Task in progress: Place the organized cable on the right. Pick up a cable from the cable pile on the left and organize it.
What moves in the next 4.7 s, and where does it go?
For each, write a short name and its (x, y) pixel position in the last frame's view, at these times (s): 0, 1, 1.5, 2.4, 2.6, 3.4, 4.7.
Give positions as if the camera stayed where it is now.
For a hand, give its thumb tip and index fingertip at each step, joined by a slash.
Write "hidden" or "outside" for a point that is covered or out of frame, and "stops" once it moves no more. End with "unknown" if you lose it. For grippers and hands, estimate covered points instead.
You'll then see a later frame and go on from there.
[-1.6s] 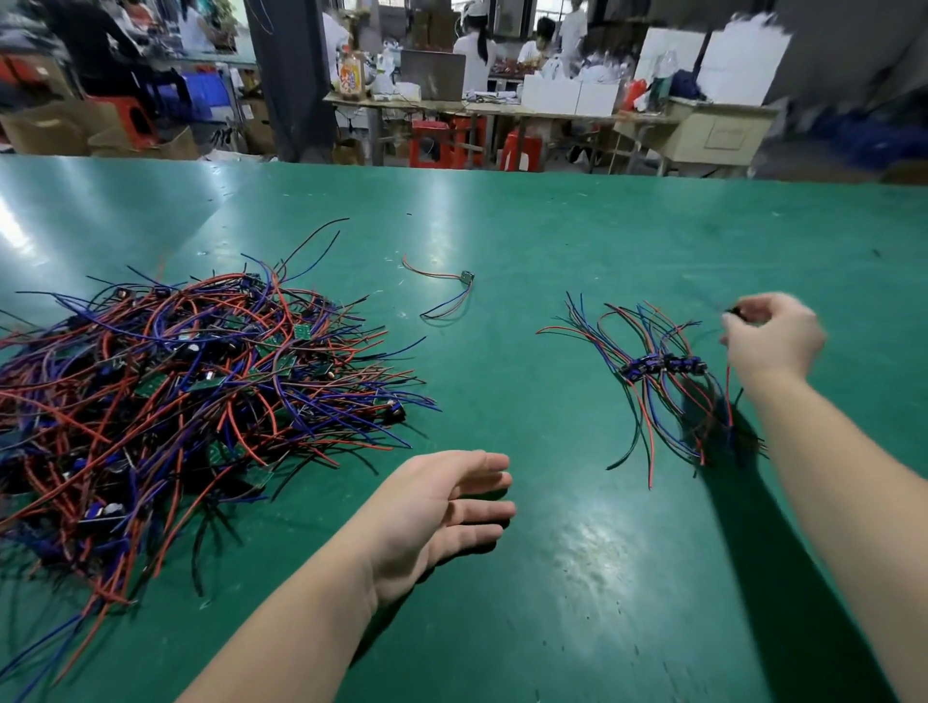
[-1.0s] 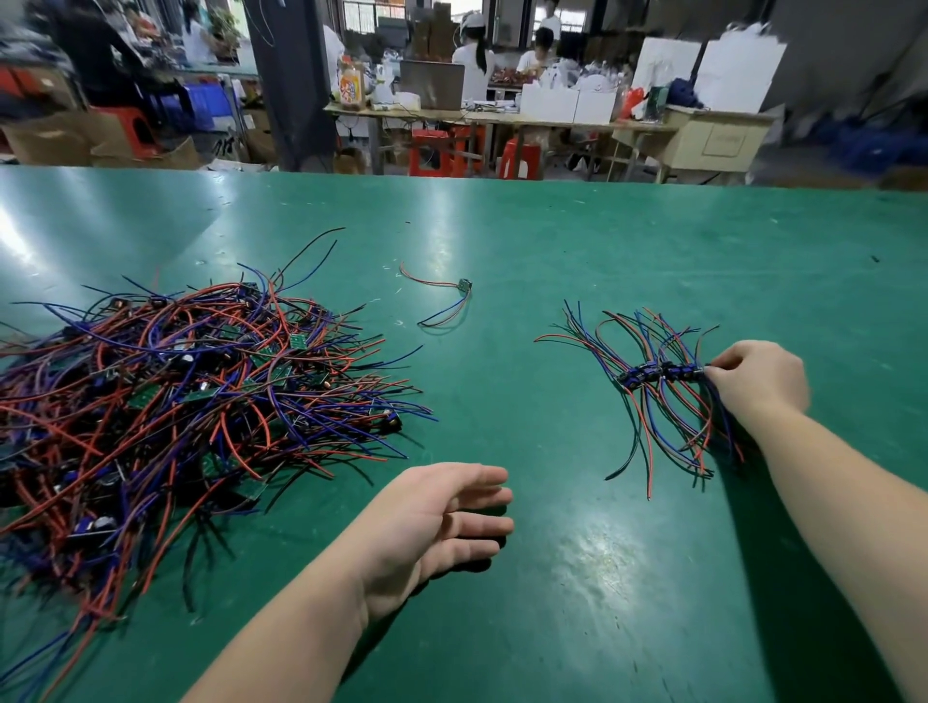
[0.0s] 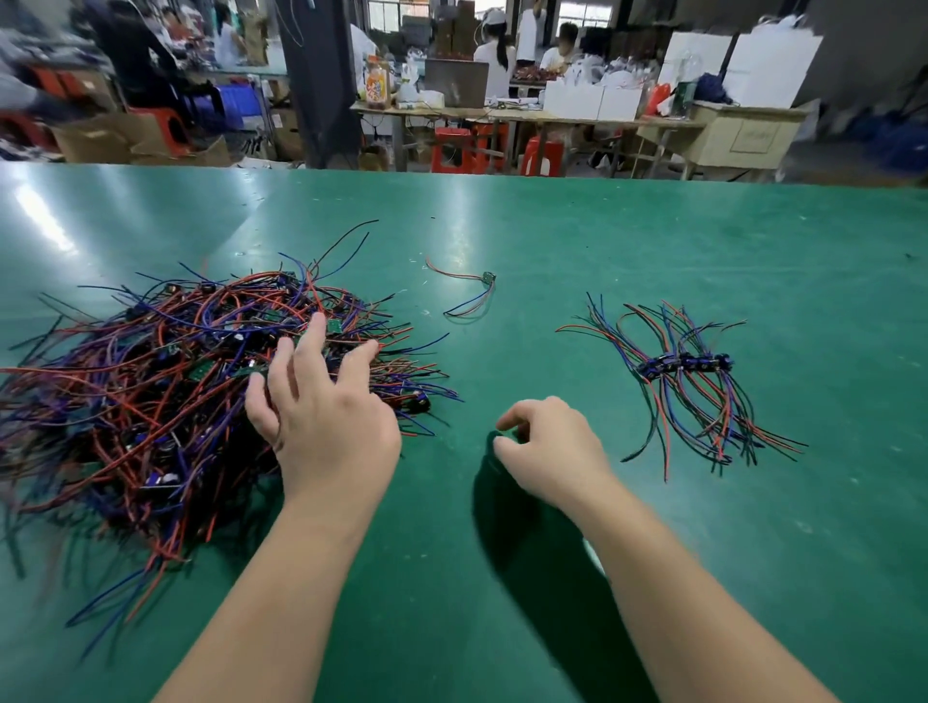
small black module with red, blue and black wires: (416, 403) (416, 404) (427, 400) (568, 363) (544, 364) (461, 446) (490, 462)
left hand: (365, 404)/(365, 349) (408, 439)/(410, 429) (419, 432)/(403, 406) (420, 409)/(431, 401) (458, 408)/(470, 434) (475, 402)/(467, 425) (496, 463)/(501, 475)
right hand: (499, 437)/(493, 426) (424, 416)/(411, 386) (424, 412)/(417, 386) (572, 369)/(578, 361) (547, 372)/(554, 361) (465, 438)/(483, 422) (584, 360)/(595, 361)

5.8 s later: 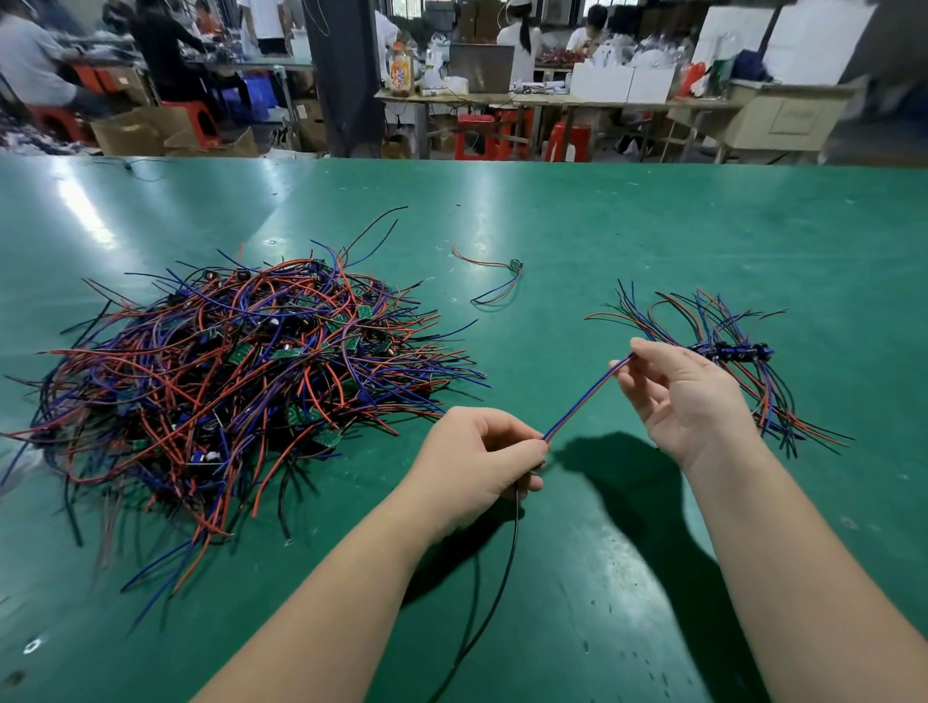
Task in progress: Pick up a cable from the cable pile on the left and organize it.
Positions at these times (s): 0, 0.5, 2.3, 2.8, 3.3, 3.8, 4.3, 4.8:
small black module with red, blue and black wires: (534, 449) (520, 436) (631, 339) (534, 412) (532, 423) (545, 440) (553, 442) (543, 441)
left hand: (538, 448)/(543, 457) (526, 410)/(536, 423) unknown
right hand: (627, 339)/(645, 347) (536, 403)/(516, 402) (622, 329)/(619, 333) (525, 395)/(523, 396) (537, 391)/(547, 398) (617, 339)/(628, 344) (638, 326)/(662, 346) (638, 323)/(655, 349)

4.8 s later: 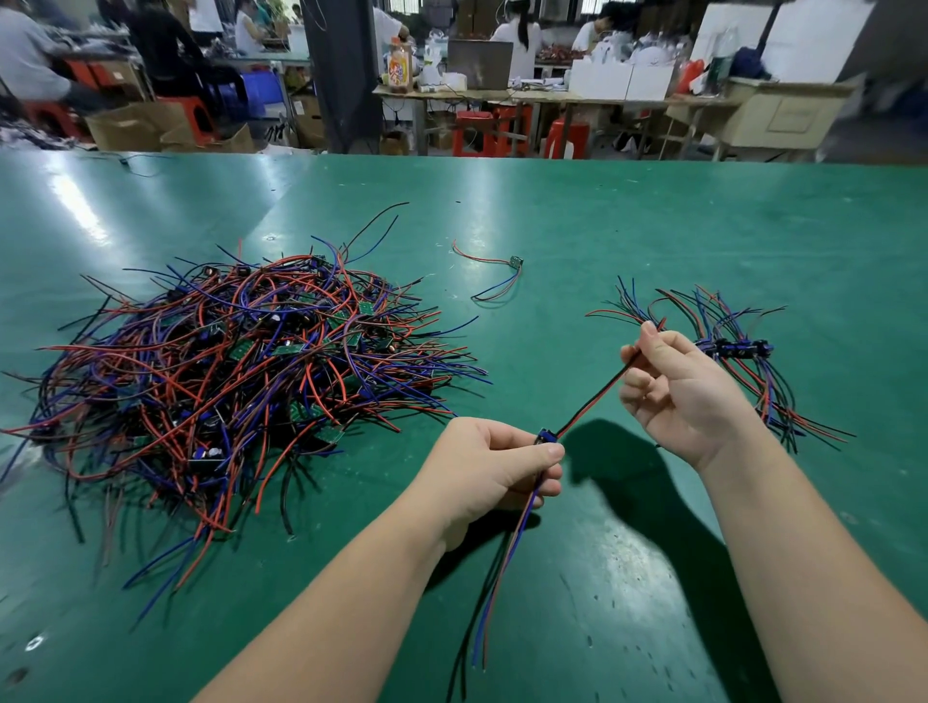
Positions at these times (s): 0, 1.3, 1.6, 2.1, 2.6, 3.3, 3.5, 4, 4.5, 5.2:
small black module with red, blue and black wires: (545, 438) (556, 448) (523, 408) (539, 421) (561, 441) (565, 449) (563, 450) (565, 451) (534, 415) (569, 384)
left hand: (566, 452)/(560, 460) (576, 465)/(570, 476) (540, 409)/(538, 424) (555, 425)/(552, 441) (574, 454)/(567, 466) (583, 466)/(575, 475) (581, 464)/(573, 474) (587, 470)/(578, 477) (551, 418)/(545, 433) (543, 448)/(542, 430)
right hand: (640, 320)/(657, 346) (678, 336)/(666, 354) (604, 361)/(598, 375) (544, 387)/(533, 380) (626, 342)/(639, 352) (638, 337)/(628, 352) (644, 342)/(641, 354) (645, 336)/(654, 350) (659, 344)/(664, 350) (563, 398)/(551, 382)

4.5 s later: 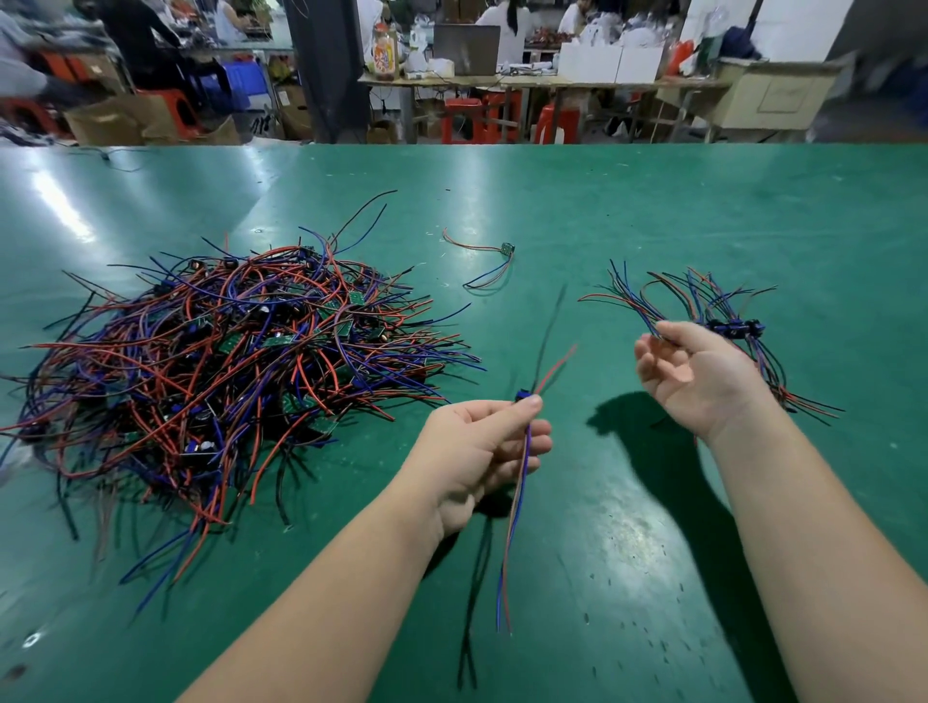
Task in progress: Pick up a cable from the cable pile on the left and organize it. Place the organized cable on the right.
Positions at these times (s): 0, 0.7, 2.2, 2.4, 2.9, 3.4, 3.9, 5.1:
small black module with red, blue and black wires: (523, 396) (559, 368) (767, 323) (750, 324) (761, 327) stops
small black module with red, blue and black wires: hidden hidden hidden hidden hidden (335, 376) (348, 352) (496, 351)
left hand: (544, 402)/(538, 417) (536, 432)/(535, 414) (531, 434)/(546, 431) (524, 428)/(538, 423) (407, 393)/(398, 360) (389, 401)/(405, 382) (426, 377)/(449, 365) (496, 354)/(517, 364)
right hand: (650, 326)/(656, 332) (555, 382)/(544, 367) (771, 341)/(746, 308) (754, 342)/(734, 313) (562, 396)/(547, 379) (559, 393)/(543, 385) (553, 393)/(533, 387) (640, 364)/(619, 357)

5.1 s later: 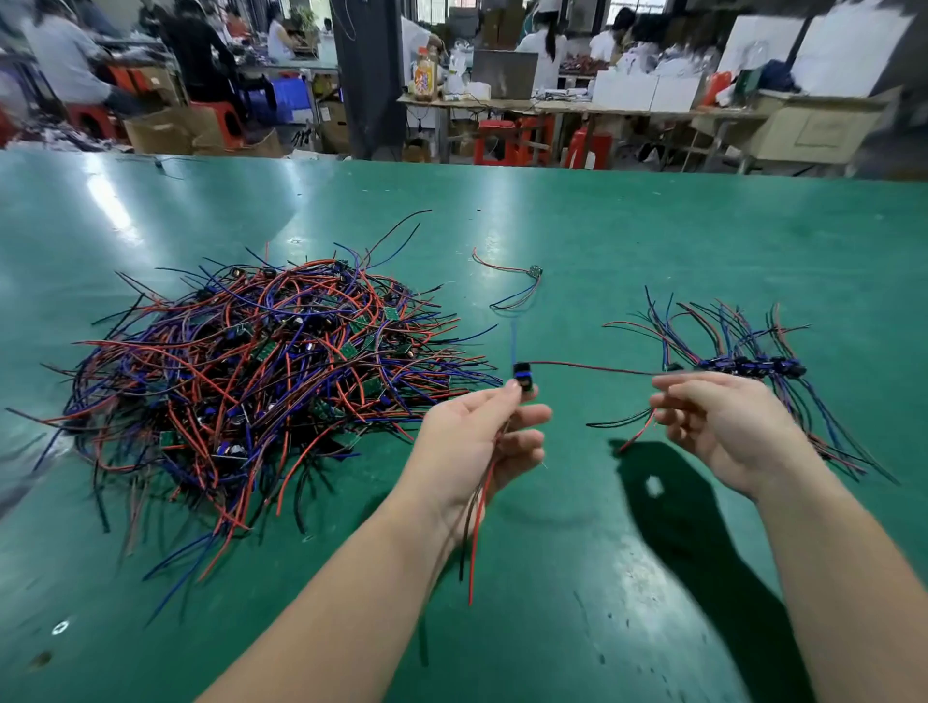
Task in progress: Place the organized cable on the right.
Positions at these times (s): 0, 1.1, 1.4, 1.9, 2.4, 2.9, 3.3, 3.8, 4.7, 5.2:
small black module with red, blue and black wires: (523, 377) (556, 468) (567, 480) (597, 523) (587, 524) (571, 467) (590, 519) (560, 387) (562, 429) (583, 476)
left hand: (524, 379)/(543, 391) (569, 436)/(569, 451) (576, 444)/(581, 460) (613, 493)/(611, 514) (603, 490)/(598, 508) (574, 433)/(581, 449) (599, 486)/(594, 506) (539, 393)/(522, 384) (578, 427)/(580, 444) (607, 494)/(596, 499)
right hand: (667, 397)/(646, 389) (579, 428)/(555, 410) (571, 432)/(560, 425) (647, 370)/(652, 368) (655, 374)/(677, 384) (627, 368)/(601, 390) (629, 370)/(622, 380) (546, 446)/(535, 393) (563, 413)/(571, 422) (633, 378)/(639, 383)

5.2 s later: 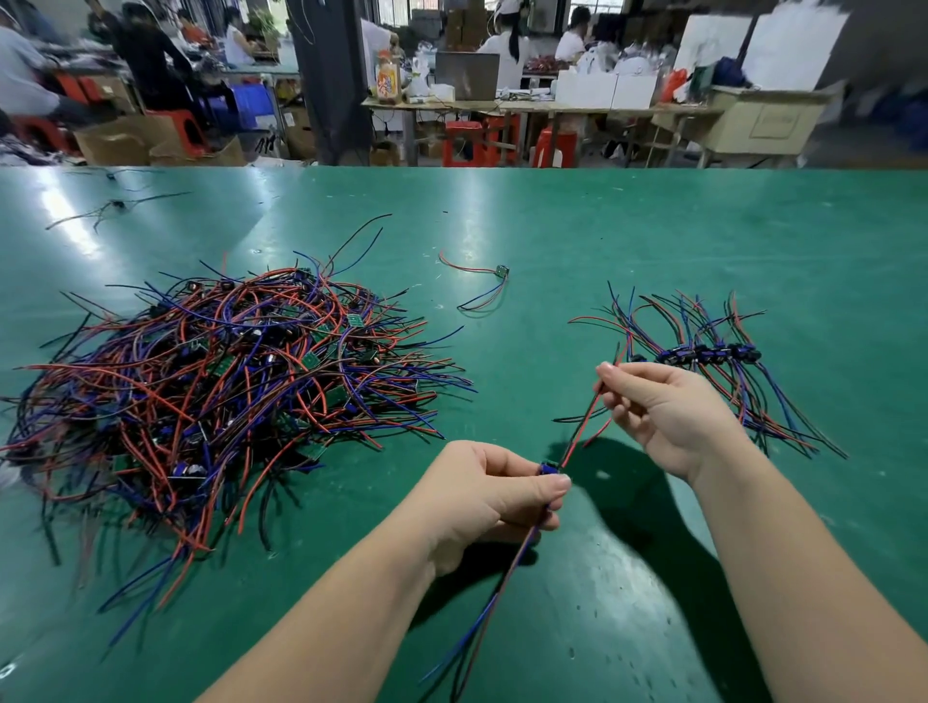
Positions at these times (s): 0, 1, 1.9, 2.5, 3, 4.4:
small black module with red, blue and black wires: (550, 471) (551, 479) (548, 474) (545, 486) (512, 419) (765, 354)
left hand: (571, 488)/(560, 493) (578, 499)/(567, 508) (567, 489)/(554, 496) (564, 506)/(540, 497) (514, 450)/(520, 430) (512, 451)/(526, 439)
right hand: (595, 372)/(600, 377) (629, 359)/(633, 372) (585, 382)/(580, 386) (634, 360)/(633, 377) (496, 430)/(514, 427) (774, 376)/(754, 350)

